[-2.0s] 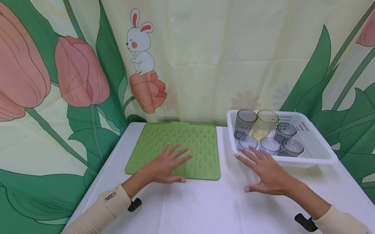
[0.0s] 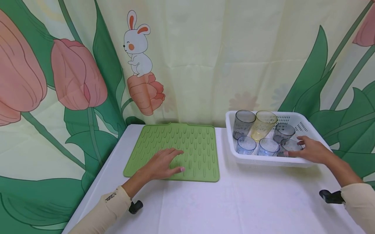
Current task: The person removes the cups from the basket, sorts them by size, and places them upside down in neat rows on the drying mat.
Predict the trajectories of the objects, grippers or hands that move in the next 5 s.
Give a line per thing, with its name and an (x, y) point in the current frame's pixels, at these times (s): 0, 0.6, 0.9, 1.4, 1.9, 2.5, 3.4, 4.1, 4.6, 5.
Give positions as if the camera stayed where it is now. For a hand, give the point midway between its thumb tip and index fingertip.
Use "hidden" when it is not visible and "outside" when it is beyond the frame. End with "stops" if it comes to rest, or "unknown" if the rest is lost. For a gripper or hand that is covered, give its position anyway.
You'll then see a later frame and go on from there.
small smoky gray cup: (289, 148) (290, 148) (289, 148) (291, 147) (292, 135) (260, 142) (234, 160) (230, 163) (225, 162) (223, 163)
left hand: (185, 161) (187, 159) (188, 158) (197, 159) (206, 155) (219, 152) (232, 161) (229, 162) (224, 161) (218, 163)
right hand: (296, 146) (296, 149) (295, 150) (296, 147) (299, 135) (266, 142) (235, 162) (229, 168) stops

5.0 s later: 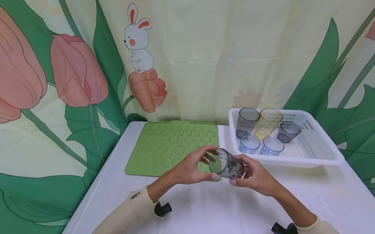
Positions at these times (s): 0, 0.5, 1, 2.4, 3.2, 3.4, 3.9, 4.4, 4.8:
small smoky gray cup: (226, 164) (226, 166) (222, 165) (210, 157) (194, 141) (188, 134) (173, 125) (165, 125) (162, 123)
left hand: (220, 163) (219, 165) (216, 165) (170, 162) (141, 165) (139, 166) stops
right hand: (232, 171) (233, 169) (232, 167) (217, 153) (198, 136) (191, 129) (175, 120) (168, 119) (163, 119)

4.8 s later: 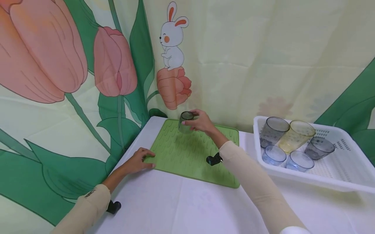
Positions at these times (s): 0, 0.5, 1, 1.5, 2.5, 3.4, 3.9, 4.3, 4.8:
small smoky gray cup: (186, 122) (178, 122) (176, 123) (173, 121) (175, 122) stops
right hand: (187, 118) (180, 118) (178, 119) (178, 119) (180, 125) (184, 124) (189, 131) (194, 138) (209, 147)

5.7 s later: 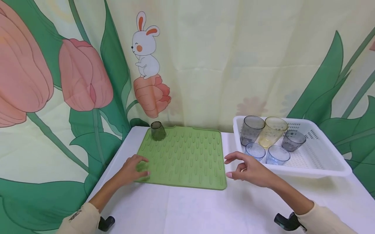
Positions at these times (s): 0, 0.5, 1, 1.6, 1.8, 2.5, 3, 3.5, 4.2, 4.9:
small clear blue cup: (277, 156) (277, 156) (277, 156) (277, 156) (277, 156) (278, 156) (279, 153) (282, 142) (246, 159) (240, 164)
left hand: (151, 168) (174, 166) (189, 163) (203, 156) (207, 154) (218, 154) (226, 154) (228, 151) (239, 155) (240, 163)
right hand: (229, 169) (256, 168) (277, 153) (287, 150) (285, 151) (282, 155) (282, 153) (286, 142) (249, 159) (242, 164)

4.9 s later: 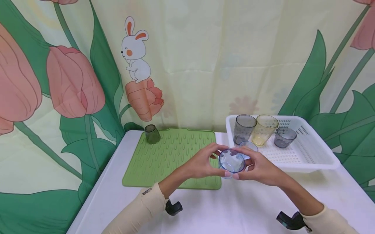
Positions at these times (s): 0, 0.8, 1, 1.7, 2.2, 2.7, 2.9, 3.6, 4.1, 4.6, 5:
small clear blue cup: (231, 162) (232, 163) (231, 164) (226, 161) (228, 162) (225, 161) (224, 161) (215, 155) (205, 150) (198, 146) (194, 144)
left hand: (232, 162) (231, 160) (231, 160) (220, 158) (218, 161) (217, 162) (216, 162) (207, 160) (190, 166) (171, 171) (153, 173)
right hand: (234, 163) (225, 171) (223, 172) (232, 168) (233, 166) (233, 164) (232, 163) (222, 155) (212, 147) (201, 143) (198, 140)

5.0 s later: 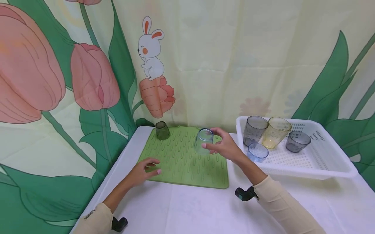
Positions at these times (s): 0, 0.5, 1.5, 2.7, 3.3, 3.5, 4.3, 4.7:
small clear blue cup: (204, 142) (198, 139) (186, 135) (181, 134) stops
left hand: (162, 168) (150, 169) (145, 172) stops
right hand: (207, 138) (200, 137) (187, 131) (183, 130) stops

